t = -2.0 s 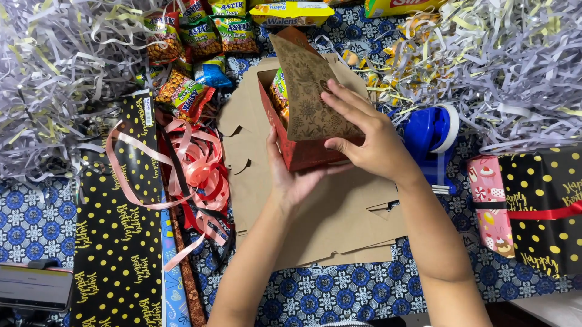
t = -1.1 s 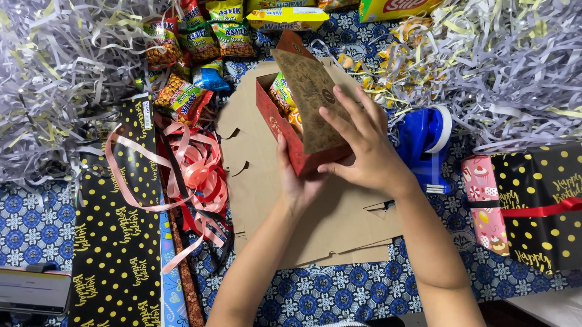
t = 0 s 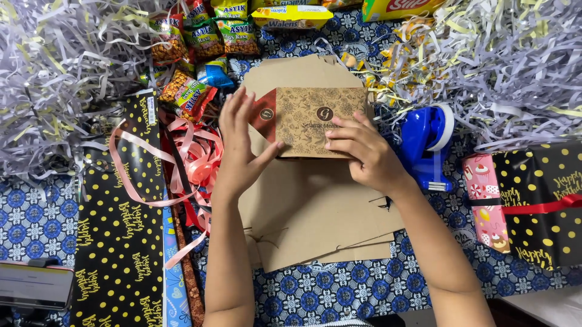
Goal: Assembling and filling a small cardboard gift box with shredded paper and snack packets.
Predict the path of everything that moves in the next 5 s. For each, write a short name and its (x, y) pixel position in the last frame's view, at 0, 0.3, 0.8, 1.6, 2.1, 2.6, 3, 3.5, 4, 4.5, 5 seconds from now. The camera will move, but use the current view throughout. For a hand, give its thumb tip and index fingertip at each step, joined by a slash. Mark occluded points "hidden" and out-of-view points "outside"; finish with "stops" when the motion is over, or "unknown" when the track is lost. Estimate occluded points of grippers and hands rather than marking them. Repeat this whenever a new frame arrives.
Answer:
red and brown floral cardboard gift box: (317, 122) (318, 123) (319, 118) (320, 117) (319, 117) (321, 117) (324, 117) (312, 109) (310, 117) (307, 120) (311, 117)
left hand: (281, 142)/(253, 94) (288, 165)/(289, 126) (301, 142)/(312, 130) (305, 140)/(309, 132) (299, 144)/(298, 115) (300, 144)/(299, 116) (293, 146)/(280, 103) (317, 180)/(263, 98) (326, 168)/(276, 114) (326, 166)/(274, 111) (326, 163)/(281, 113)
right hand: (353, 146)/(325, 147) (335, 147)/(320, 141) (358, 128)/(332, 121) (341, 101)/(351, 60) (321, 107)/(330, 72) (314, 113)/(300, 95) (295, 147)/(276, 134) (324, 136)/(306, 122) (308, 145)/(291, 143) (334, 102)/(314, 122) (312, 112)/(313, 126)

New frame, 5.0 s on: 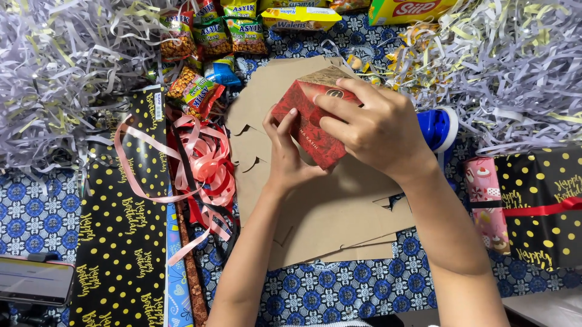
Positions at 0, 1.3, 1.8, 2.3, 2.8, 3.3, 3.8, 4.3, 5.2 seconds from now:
left hand: (335, 161)/(293, 110) (339, 163)/(302, 116) (337, 163)/(290, 114) (338, 163)/(284, 113) (332, 163)/(281, 111) (327, 160)/(278, 104) (303, 163)/(314, 118) (319, 147)/(330, 132) (287, 122)/(270, 93)
right hand: (328, 108)/(328, 122) (331, 110)/(331, 121) (342, 138)/(309, 118) (311, 129)/(310, 102) (304, 109)/(306, 81) (297, 125)/(296, 92) (320, 141)/(295, 90) (340, 133)/(324, 124) (355, 133)/(335, 114)

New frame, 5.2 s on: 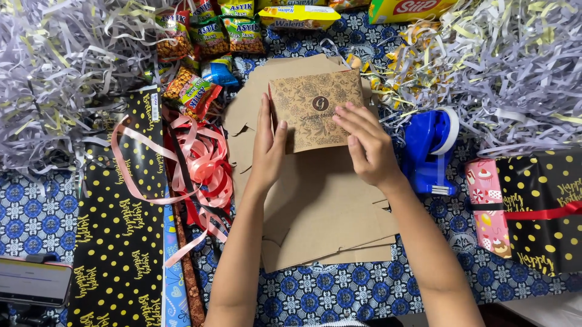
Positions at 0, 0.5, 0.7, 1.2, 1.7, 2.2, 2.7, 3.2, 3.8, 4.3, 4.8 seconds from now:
red and brown floral cardboard gift box: (318, 111) (317, 111) (318, 111) (316, 112) (323, 109) (310, 118) (311, 117) (311, 117) (305, 115) (299, 116) (299, 119)
left hand: (283, 124)/(266, 95) (279, 124)/(268, 98) (285, 122)/(266, 101) (281, 123)/(266, 100) (258, 117)/(276, 92) (270, 121)/(291, 118) (272, 119)/(293, 115) (274, 124)/(292, 119) (251, 107)/(290, 106) (252, 119)/(292, 105) (255, 126)/(291, 116)
right hand: (352, 136)/(332, 117) (355, 102)/(361, 77) (351, 107)/(359, 81) (351, 108)/(358, 80) (363, 102)/(366, 75) (351, 107)/(346, 78) (280, 117)/(287, 81) (276, 122)/(283, 83) (277, 144)/(262, 127) (345, 139)/(297, 103) (363, 146)/(328, 100)

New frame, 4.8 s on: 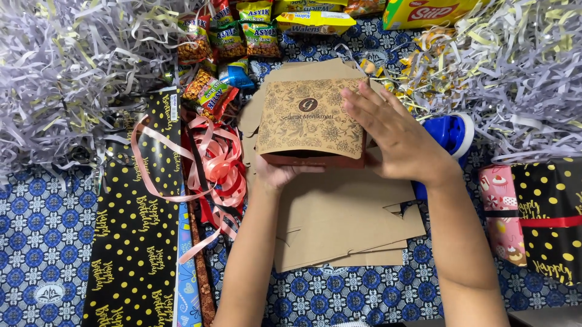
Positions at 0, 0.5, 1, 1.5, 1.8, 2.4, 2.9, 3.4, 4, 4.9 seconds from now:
red and brown floral cardboard gift box: (313, 122) (315, 123) (325, 115) (323, 114) stops
left hand: (268, 128)/(303, 119) (269, 122)/(311, 123) (277, 117)/(285, 112) (339, 167)/(338, 126) (330, 152)/(341, 142) (331, 154)/(336, 134) (327, 149)/(337, 138) (324, 150)/(332, 136) (319, 148)/(329, 135) (337, 146)/(337, 120)
right hand: (376, 148)/(344, 103) (370, 117)/(345, 105) (339, 149)/(326, 133) (340, 146)/(327, 143) (337, 150)/(332, 146) (337, 153)/(333, 139) (335, 147)/(332, 139) (347, 142)/(342, 132) (357, 134)/(340, 130) (335, 143)/(339, 124)

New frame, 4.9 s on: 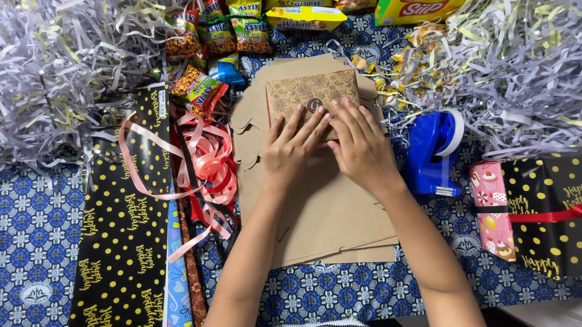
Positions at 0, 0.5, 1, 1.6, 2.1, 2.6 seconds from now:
left hand: (329, 143)/(329, 116) (323, 142)/(318, 109) (330, 145)/(323, 108) (332, 156)/(323, 105) (310, 96)/(280, 69) (298, 95)/(264, 64)
right hand: (326, 139)/(330, 120) (327, 140)/(324, 109) (323, 142)/(325, 111) (346, 133)/(331, 108) (335, 89)/(349, 57) (345, 84)/(353, 54)

